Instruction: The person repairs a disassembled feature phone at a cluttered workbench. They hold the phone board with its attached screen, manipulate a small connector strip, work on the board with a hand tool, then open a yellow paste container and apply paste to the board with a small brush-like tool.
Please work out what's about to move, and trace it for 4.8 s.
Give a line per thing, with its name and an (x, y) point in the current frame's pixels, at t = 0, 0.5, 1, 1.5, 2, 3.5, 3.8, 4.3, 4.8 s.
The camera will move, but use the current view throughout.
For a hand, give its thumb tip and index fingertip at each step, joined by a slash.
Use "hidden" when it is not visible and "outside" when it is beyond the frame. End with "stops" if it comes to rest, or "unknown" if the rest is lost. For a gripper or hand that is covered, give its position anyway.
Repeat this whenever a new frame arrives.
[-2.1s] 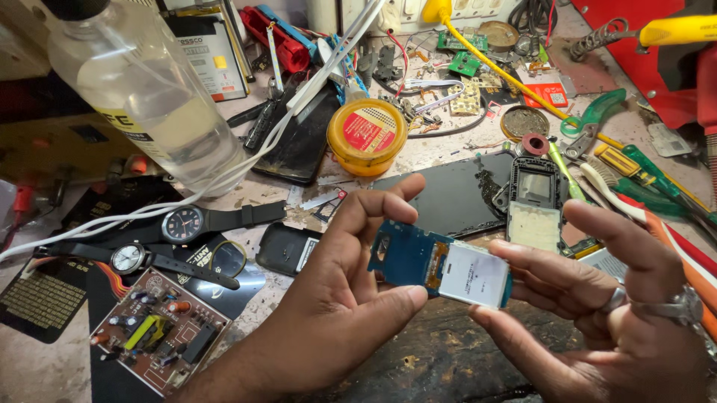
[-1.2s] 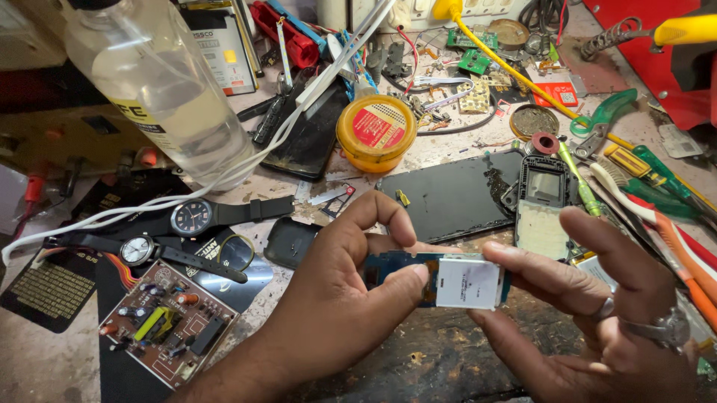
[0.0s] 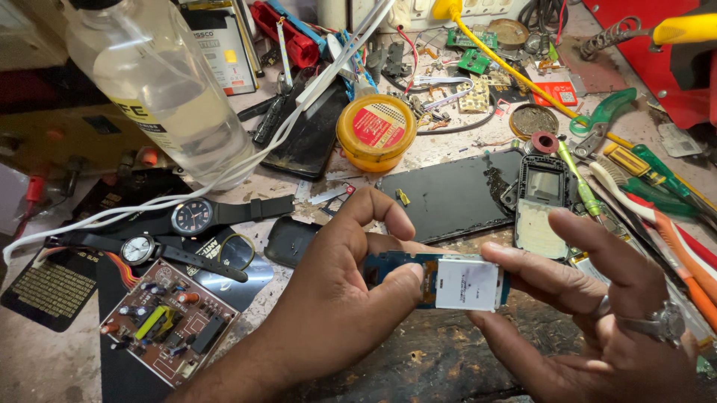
blue phone circuit board with attached screen: (436, 282) (461, 287) (472, 284) (467, 281) (461, 284) (469, 264) (467, 262) (479, 281) (489, 294)
left hand: (419, 277)/(408, 233) (454, 271)/(432, 238) (447, 254)/(443, 213) (452, 281)/(437, 208) (446, 279)/(429, 214) (478, 314)/(455, 193) (474, 311)/(452, 193) (467, 277)/(464, 182) (483, 279)/(509, 207)
right hand: (484, 315)/(569, 225) (490, 338)/(591, 311) (495, 328)/(608, 304) (499, 326)/(586, 266) (488, 330)/(589, 303) (511, 305)/(577, 224) (506, 312)/(572, 228) (509, 301)/(527, 278) (495, 308)/(525, 290)

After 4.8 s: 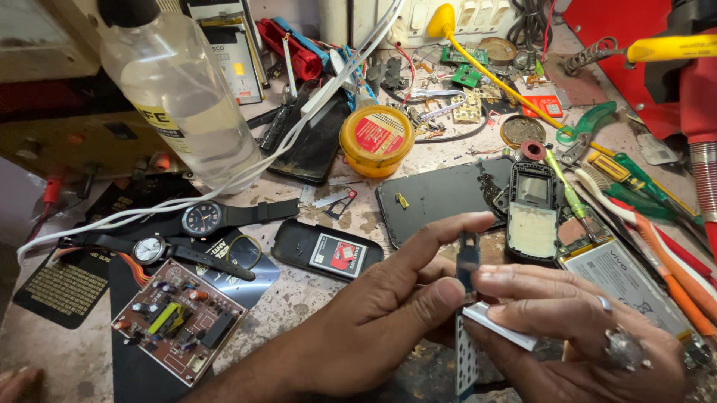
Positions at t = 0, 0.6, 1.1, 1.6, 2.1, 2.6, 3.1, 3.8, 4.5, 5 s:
blue phone circuit board with attached screen: (467, 308) (461, 312) (457, 308) (460, 314) (458, 317) (460, 322) (450, 307) (459, 319) (447, 297) (441, 296)
left hand: (460, 293)/(488, 224) (463, 348)/(471, 222) (470, 371)/(472, 227) (470, 375)/(475, 232) (466, 377)/(476, 235) (464, 383)/(483, 240) (457, 367)/(465, 219) (467, 383)/(484, 240) (449, 346)/(453, 211) (437, 330)/(452, 214)
right hand: (475, 322)/(501, 305) (477, 324)/(545, 265) (469, 322)/(559, 269) (472, 322)/(571, 282) (472, 321)/(564, 274) (478, 326)/(544, 275) (468, 327)/(549, 244) (470, 329)/(588, 341) (464, 322)/(510, 249) (465, 320)/(518, 230)

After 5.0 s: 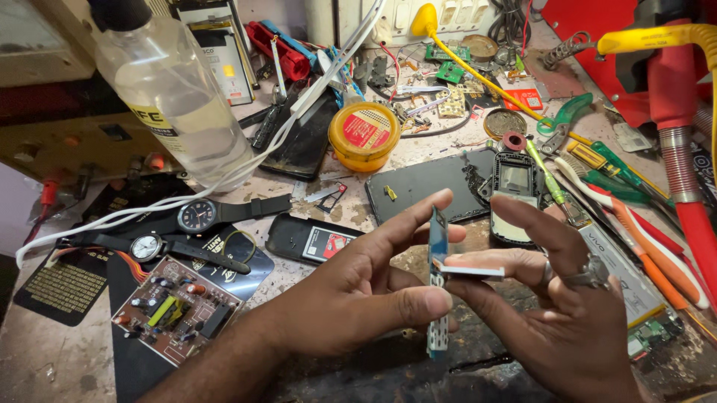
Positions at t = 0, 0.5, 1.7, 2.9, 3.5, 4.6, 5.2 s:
blue phone circuit board with attached screen: (439, 275) (446, 285) (434, 287) (442, 294) (437, 293) (442, 292) (436, 287)
left hand: (436, 301)/(446, 200) (445, 319)/(462, 215) (431, 315)/(450, 219) (442, 336)/(461, 233) (442, 332)/(453, 226) (448, 337)/(457, 221) (444, 324)/(452, 220)
right hand: (462, 298)/(507, 211) (456, 297)/(509, 251) (453, 300)/(517, 234) (449, 299)/(494, 249) (444, 299)/(503, 239) (449, 295)/(519, 233) (450, 296)/(514, 236)

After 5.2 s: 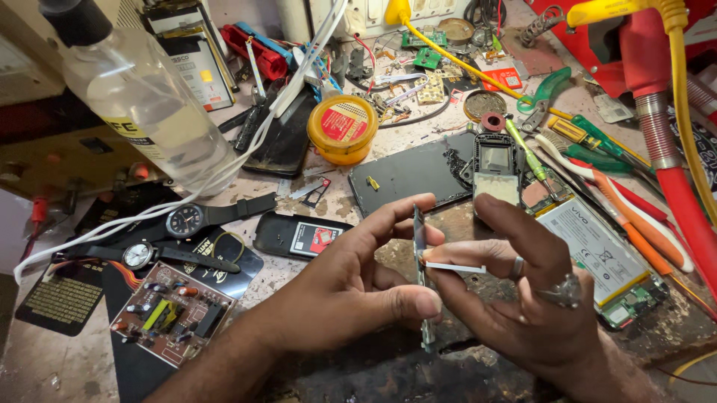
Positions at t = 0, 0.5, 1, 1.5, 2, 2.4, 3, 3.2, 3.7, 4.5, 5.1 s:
blue phone circuit board with attached screen: (422, 272) (425, 285) (415, 314) (419, 307) (420, 293) (421, 295) (422, 290) (423, 292) (422, 292) (419, 288) (416, 288)
black tweezers: (579, 194) (579, 194) (579, 194) (579, 194) (586, 185) (578, 175) (592, 179) (613, 191) (477, 281) (462, 289) (461, 289)
left hand: (431, 307)/(435, 205) (424, 324)/(439, 227) (409, 340)/(422, 258) (408, 340)/(416, 281) (410, 326)/(410, 264) (408, 326)/(406, 263) (406, 320)/(404, 257) (405, 321)/(403, 260) (402, 319)/(403, 260) (412, 326)/(400, 278) (402, 315)/(393, 277)
right hand: (438, 280)/(492, 216) (431, 289)/(465, 229) (417, 310)/(408, 251) (458, 280)/(474, 235) (597, 205)/(601, 189) (584, 194)/(585, 177) (629, 189)/(625, 183) (634, 204)/(623, 193) (513, 296)/(500, 267) (469, 292)/(462, 275) (454, 291)/(453, 280)

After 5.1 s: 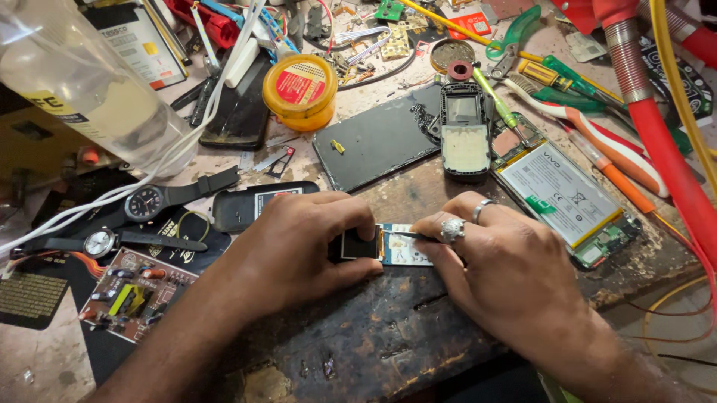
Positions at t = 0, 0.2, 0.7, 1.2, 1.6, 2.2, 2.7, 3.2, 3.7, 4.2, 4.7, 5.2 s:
left hand: (373, 272)/(362, 235) (374, 272)/(361, 238) (377, 272)/(363, 231) (375, 271)/(357, 232) (377, 270)/(361, 231) (378, 269)/(362, 230) (376, 269)/(362, 229) (373, 269)/(362, 228) (372, 269)/(361, 229) (372, 269)/(363, 227) (373, 265)/(364, 209) (371, 263)/(364, 204)
right hand: (423, 243)/(422, 232) (422, 243)/(419, 232) (416, 244)/(415, 233) (416, 251)/(416, 242) (421, 238)/(418, 230) (409, 246)/(414, 237) (413, 236)/(419, 230) stops

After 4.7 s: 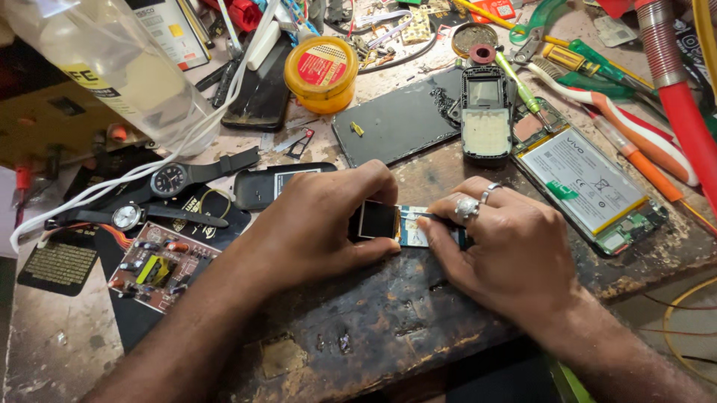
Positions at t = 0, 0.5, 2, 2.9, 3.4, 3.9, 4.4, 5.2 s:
black tweezers: (437, 217) (437, 218) (441, 222) (436, 223) (436, 228) (435, 237) (442, 233) (440, 215)
left hand: (392, 250)/(385, 193) (390, 248)/(385, 188) (385, 249)/(379, 189) (387, 246)/(376, 183) stops
right hand: (427, 221)/(435, 214) (430, 221)/(437, 213) (430, 223)/(436, 217) (427, 226)/(432, 218) (424, 230)/(435, 223) (425, 241)/(434, 232) (424, 234)/(435, 228) (421, 213)/(429, 208)

